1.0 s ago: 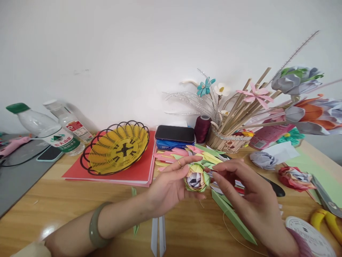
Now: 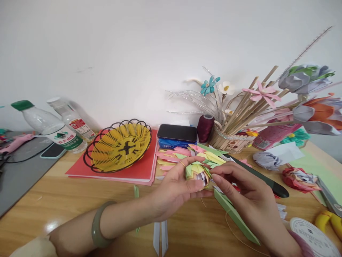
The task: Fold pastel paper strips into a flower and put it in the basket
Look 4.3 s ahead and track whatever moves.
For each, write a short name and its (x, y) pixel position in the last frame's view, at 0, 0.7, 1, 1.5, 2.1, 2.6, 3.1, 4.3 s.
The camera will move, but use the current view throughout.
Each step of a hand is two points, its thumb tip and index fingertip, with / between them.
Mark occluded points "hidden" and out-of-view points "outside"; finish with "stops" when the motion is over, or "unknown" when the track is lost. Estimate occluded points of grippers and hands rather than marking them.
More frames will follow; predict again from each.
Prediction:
right hand: (213, 176)/(211, 177) (214, 170)/(214, 182) (215, 182)/(213, 178) (213, 183)/(209, 177) (213, 178)/(210, 172) stops

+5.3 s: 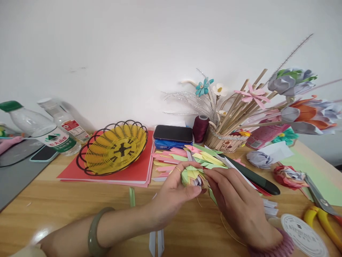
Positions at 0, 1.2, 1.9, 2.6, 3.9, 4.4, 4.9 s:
left hand: (203, 188)/(199, 166) (202, 189)/(198, 167) (202, 185)/(199, 166) (198, 179)/(196, 166) (195, 176)/(198, 166) (193, 171)/(202, 168) (196, 177)/(196, 164)
right hand: (211, 181)/(202, 172) (206, 176)/(208, 175) (212, 181)/(203, 175) (205, 174)/(202, 176) (205, 172)/(205, 181) (210, 170)/(209, 179) (208, 178)/(208, 174)

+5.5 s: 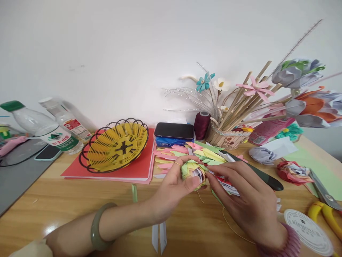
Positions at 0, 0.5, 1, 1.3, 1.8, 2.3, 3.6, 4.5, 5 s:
left hand: (201, 175)/(198, 161) (200, 178)/(199, 161) (200, 177)/(198, 161) (200, 177)/(198, 162) (200, 177)/(198, 162) (201, 179)/(198, 162) (203, 181)/(200, 163) (204, 182)/(201, 165) (201, 174)/(198, 161)
right hand: (210, 175)/(210, 171) (210, 175)/(209, 175) (211, 174)/(209, 173) (211, 175)/(210, 174) (211, 174)/(208, 170) (211, 174)/(210, 173) (210, 173)/(206, 168) (210, 171)/(207, 172) (207, 167)/(208, 175)

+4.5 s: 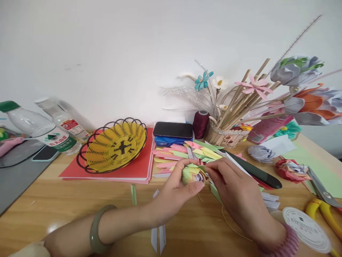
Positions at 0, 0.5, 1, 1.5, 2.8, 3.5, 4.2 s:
pastel folded paper flower: (193, 176) (193, 175) (194, 175) (194, 175) (193, 168) (193, 173) (193, 173)
left hand: (203, 182)/(200, 164) (199, 173)/(197, 160) (200, 172)/(197, 161) (200, 173)/(197, 161) (191, 164)/(191, 152) (206, 186)/(194, 157) (204, 182)/(199, 162)
right hand: (209, 169)/(206, 171) (206, 166)/(207, 174) (208, 163)/(209, 171) (204, 167)/(204, 172) (208, 179)/(209, 172) (206, 171)/(204, 165) (208, 173)/(204, 168)

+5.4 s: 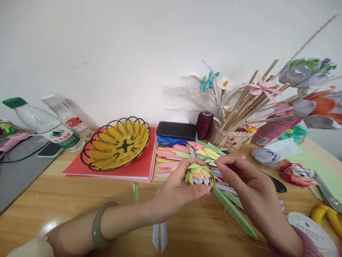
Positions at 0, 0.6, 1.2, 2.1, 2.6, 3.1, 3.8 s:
right hand: (219, 164)/(216, 169) (216, 176)/(207, 165) (216, 175)/(210, 164) (216, 174)/(213, 169) (216, 177)/(211, 167) (224, 169)/(214, 165) (215, 165)/(214, 176)

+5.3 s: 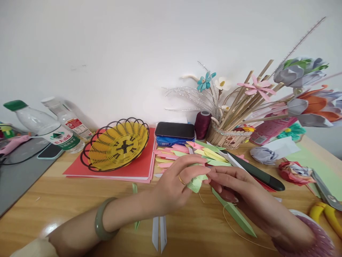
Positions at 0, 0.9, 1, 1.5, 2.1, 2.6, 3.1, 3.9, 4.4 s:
left hand: (195, 180)/(214, 170) (194, 179)/(207, 172) (194, 179)/(207, 172) (193, 179)/(209, 169) (192, 180)/(210, 169) (190, 184)/(211, 171) stops
right hand: (209, 172)/(213, 187) (209, 169)/(212, 185) (207, 171)/(212, 183) (206, 170)/(210, 179) (208, 169)/(212, 180) (206, 172)/(208, 182) stops

